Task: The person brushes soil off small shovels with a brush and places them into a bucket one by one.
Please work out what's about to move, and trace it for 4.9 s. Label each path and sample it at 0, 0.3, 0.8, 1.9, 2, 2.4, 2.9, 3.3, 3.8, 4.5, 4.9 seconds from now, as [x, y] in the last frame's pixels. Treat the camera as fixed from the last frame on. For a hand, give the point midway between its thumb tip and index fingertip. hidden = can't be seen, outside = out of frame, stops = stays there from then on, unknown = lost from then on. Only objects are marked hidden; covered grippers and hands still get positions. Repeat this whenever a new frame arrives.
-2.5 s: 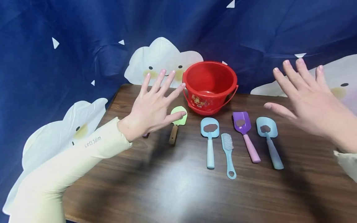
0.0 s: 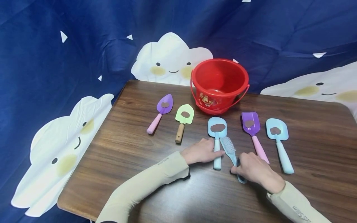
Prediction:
light blue toy shovel: [217, 139] [217, 139] [215, 138] [206, 136] [207, 135] stops
light blue brush: [233, 158] [232, 158] [235, 154] [249, 135] [250, 132] [242, 127] [228, 129] [229, 129] [230, 125] [230, 127] [232, 128]
left hand: [222, 151] [220, 152] [217, 150] [212, 151] [213, 149] [217, 145] [220, 146] [218, 148] [219, 148] [217, 148] [215, 149]
right hand: [240, 171] [239, 171] [241, 164] [253, 136] [252, 134] [243, 127] [228, 132] [232, 131] [232, 125] [235, 128] [235, 128]

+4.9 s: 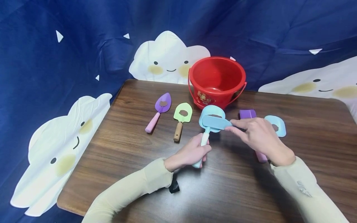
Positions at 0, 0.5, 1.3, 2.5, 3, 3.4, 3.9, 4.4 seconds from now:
light blue brush: [229, 125] [233, 119] [226, 125] [228, 125] [229, 119] [233, 115] [227, 125] [232, 117]
right hand: [232, 126] [236, 121] [229, 126] [232, 127] [234, 123] [236, 118] [230, 126] [236, 121]

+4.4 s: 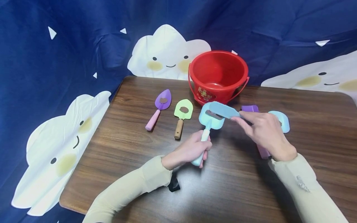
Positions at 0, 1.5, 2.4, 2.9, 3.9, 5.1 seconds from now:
light blue brush: [234, 115] [237, 114] [231, 118] [241, 113] [232, 122] [232, 118]

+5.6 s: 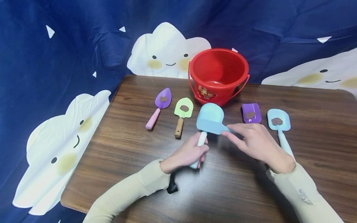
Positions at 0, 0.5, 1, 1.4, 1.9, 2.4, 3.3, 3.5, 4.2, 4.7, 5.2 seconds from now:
light blue brush: [224, 129] [227, 122] [233, 116] [223, 127] [233, 116] [224, 126] [234, 115] [235, 114] [231, 118] [241, 115] [245, 113]
left hand: [211, 147] [210, 146] [210, 147] [208, 144] [209, 148] [208, 144] [209, 147] [209, 147] [209, 147] [207, 142] [206, 140]
right hand: [229, 132] [232, 125] [237, 120] [227, 130] [237, 119] [228, 129] [239, 117] [239, 118] [236, 121] [246, 118] [250, 116]

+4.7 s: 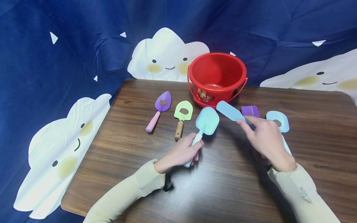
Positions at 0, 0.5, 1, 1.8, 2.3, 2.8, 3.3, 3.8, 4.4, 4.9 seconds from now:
light blue toy shovel: [200, 133] [200, 133] [201, 133] [202, 135] [208, 136] [212, 140] [208, 137] stops
light blue brush: [240, 117] [243, 115] [238, 119] [223, 132] [227, 126] [236, 116] [239, 116] [229, 126] [233, 121] [237, 118]
left hand: [207, 144] [205, 142] [205, 139] [210, 143] [216, 146] [221, 150] [219, 147] stops
right hand: [244, 120] [249, 118] [243, 121] [227, 134] [232, 128] [242, 119] [242, 119] [234, 129] [239, 123] [242, 121]

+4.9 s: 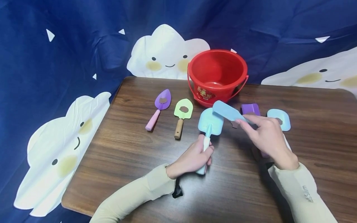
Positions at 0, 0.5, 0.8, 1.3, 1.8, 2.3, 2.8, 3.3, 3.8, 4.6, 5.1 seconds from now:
light blue toy shovel: [208, 136] [205, 134] [209, 136] [208, 134] [210, 138] [212, 139] [211, 137] [211, 137] [211, 135] [212, 130] [212, 130]
light blue brush: [238, 116] [232, 124] [238, 117] [226, 125] [227, 123] [235, 118] [221, 132] [227, 125] [243, 115] [236, 120] [239, 116]
left hand: [216, 147] [214, 146] [216, 148] [217, 144] [219, 148] [221, 150] [222, 150] [221, 149] [221, 147] [223, 141] [223, 142]
right hand: [242, 120] [236, 126] [242, 121] [232, 127] [231, 125] [239, 120] [226, 134] [233, 126] [247, 118] [242, 123] [243, 120]

